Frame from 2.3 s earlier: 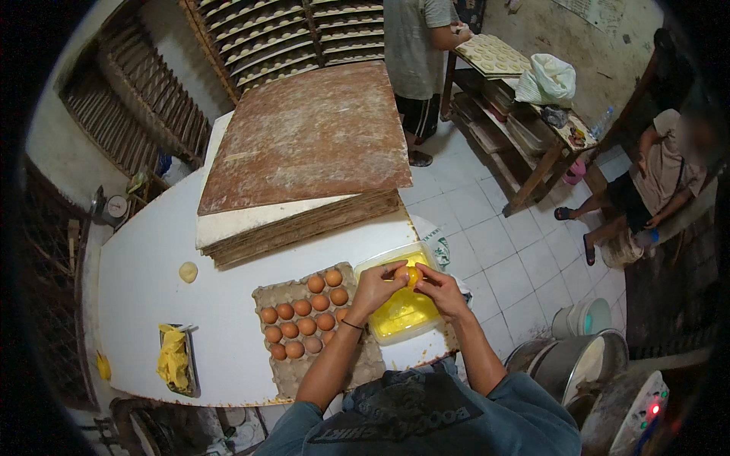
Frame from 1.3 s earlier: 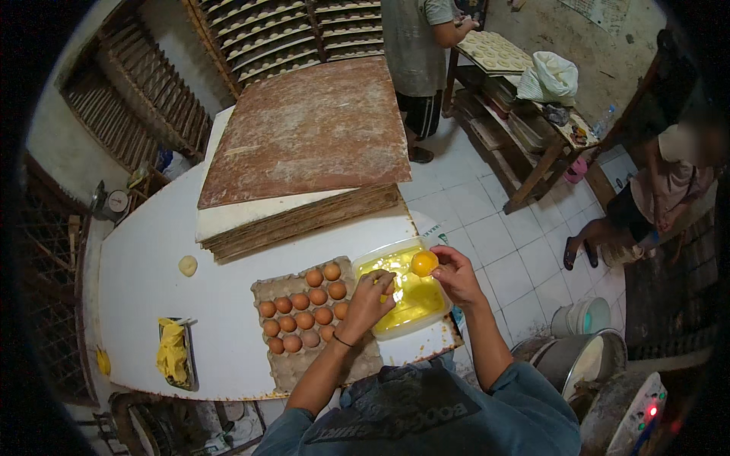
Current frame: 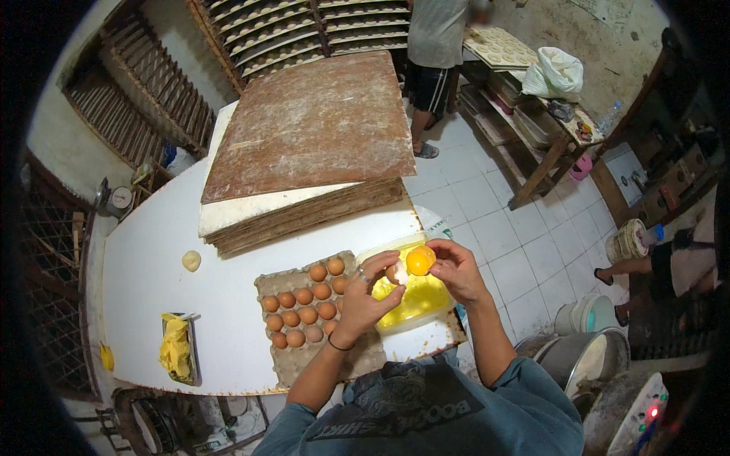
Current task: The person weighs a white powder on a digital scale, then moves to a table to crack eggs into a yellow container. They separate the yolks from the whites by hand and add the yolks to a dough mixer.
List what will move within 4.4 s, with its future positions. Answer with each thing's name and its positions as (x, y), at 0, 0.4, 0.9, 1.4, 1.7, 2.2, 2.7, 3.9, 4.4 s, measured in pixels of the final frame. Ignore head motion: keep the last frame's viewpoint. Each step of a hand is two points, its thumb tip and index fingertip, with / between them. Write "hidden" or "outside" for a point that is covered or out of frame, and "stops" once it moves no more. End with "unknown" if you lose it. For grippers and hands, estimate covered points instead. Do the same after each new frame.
brown eggshell half: (421, 261) (418, 265) (422, 262) (420, 256) (418, 261) (412, 267) (409, 269) (422, 267) (436, 274)
brown eggshell half: (396, 272) (400, 274) (396, 275) (384, 278) (382, 279) (388, 282) (390, 280) (371, 287) (394, 290)
left hand: (403, 289)/(397, 258) (407, 289)/(400, 259) (399, 291)/(389, 262) (385, 296)/(373, 263) (382, 294)/(376, 262) (385, 293)/(384, 263) (388, 286)/(386, 264) (382, 295)/(381, 269) (395, 305)/(388, 276)
right hand: (432, 269)/(426, 244) (427, 277)/(422, 251) (430, 276)/(424, 253) (432, 277)/(419, 257) (426, 279)/(425, 251) (420, 282)/(419, 255) (417, 283)/(416, 255) (433, 277)/(425, 249) (451, 284)/(441, 255)

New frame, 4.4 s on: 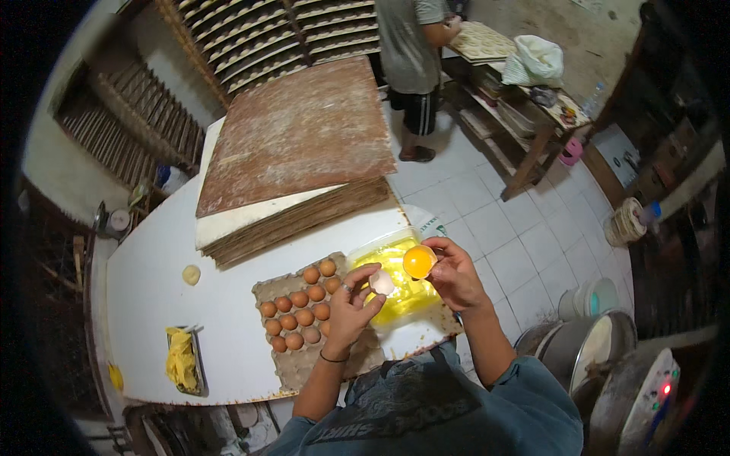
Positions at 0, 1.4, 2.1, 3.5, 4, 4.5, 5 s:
brown eggshell half: (420, 262) (552, 364) hidden hidden hidden hidden hidden
light brown egg: (268, 309) (268, 309) (268, 309) (265, 308) (375, 291) (394, 289) (386, 287)
brown egg: (284, 304) (284, 304) (284, 304) (344, 287) (429, 276) (411, 282) (405, 278)
left hand: (384, 297)/(375, 270) (460, 327)/(452, 333) (430, 364)/(431, 352) (272, 312)/(265, 301) (369, 276)/(373, 276) (387, 271)/(394, 272) (374, 274)/(386, 270)
right hand: (434, 270)/(423, 244) (559, 368)/(556, 363) (495, 295)/(492, 291) (352, 288)/(344, 275) (431, 273)/(429, 264) (421, 275)/(418, 266) (405, 275)/(406, 265)

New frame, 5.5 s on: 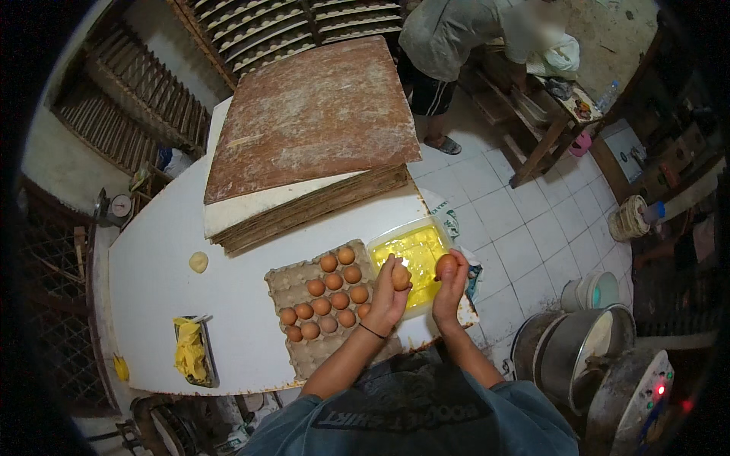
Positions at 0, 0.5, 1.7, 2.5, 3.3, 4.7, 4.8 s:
light brown egg: (400, 277) (397, 277) (296, 290) stops
brown egg: (446, 267) (419, 272) (349, 286) (414, 274) (412, 268) (429, 253) (430, 252)
left hand: (388, 258)/(400, 261) (385, 260)/(398, 263) (348, 291)/(344, 275) (414, 282)/(410, 263) (408, 272)/(406, 260) (399, 284)/(392, 262) (398, 284)/(393, 263)
right hand: (443, 265)/(443, 254) (423, 266)/(422, 258) (357, 295)/(352, 271) (418, 279)/(415, 262) (423, 273)/(414, 256) (435, 264)/(429, 243) (437, 263)/(431, 241)

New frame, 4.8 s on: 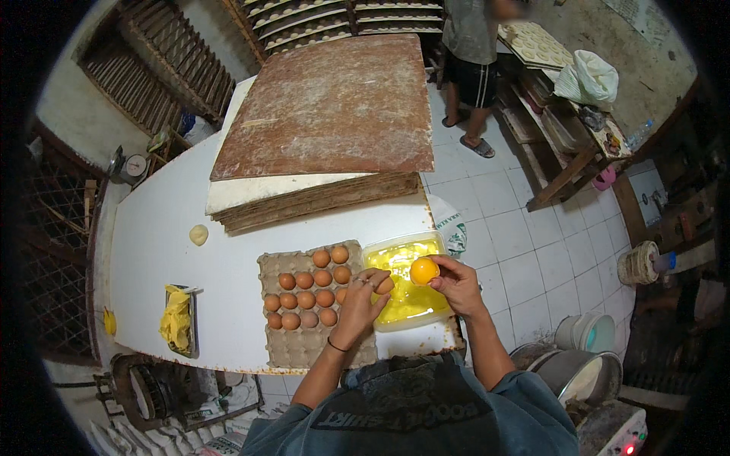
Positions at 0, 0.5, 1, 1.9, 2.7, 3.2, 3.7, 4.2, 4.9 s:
brown egg: (424, 271) (427, 271) (419, 273) (418, 275) (421, 271) (409, 282) (409, 284) (415, 280) (423, 281)
brown eggshell half: (383, 285) (383, 286) (388, 287) (395, 290) (384, 304) (389, 301) (391, 297) (376, 300) (379, 291)
left hand: (387, 296)/(386, 273) (387, 296)/(388, 274) (392, 304)/(387, 279) (398, 309)/(390, 278) (382, 323)/(377, 286) (387, 319)/(384, 282) (386, 312)/(384, 278) (379, 311)/(378, 281) (380, 311)/(378, 284)
right hand: (430, 284)/(428, 260) (434, 285)/(432, 258) (428, 287)/(425, 259) (426, 293)/(418, 267) (430, 287)/(424, 263) (419, 298)/(414, 268) (419, 296)/(412, 270) (428, 291)/(420, 262) (437, 290)/(424, 262)

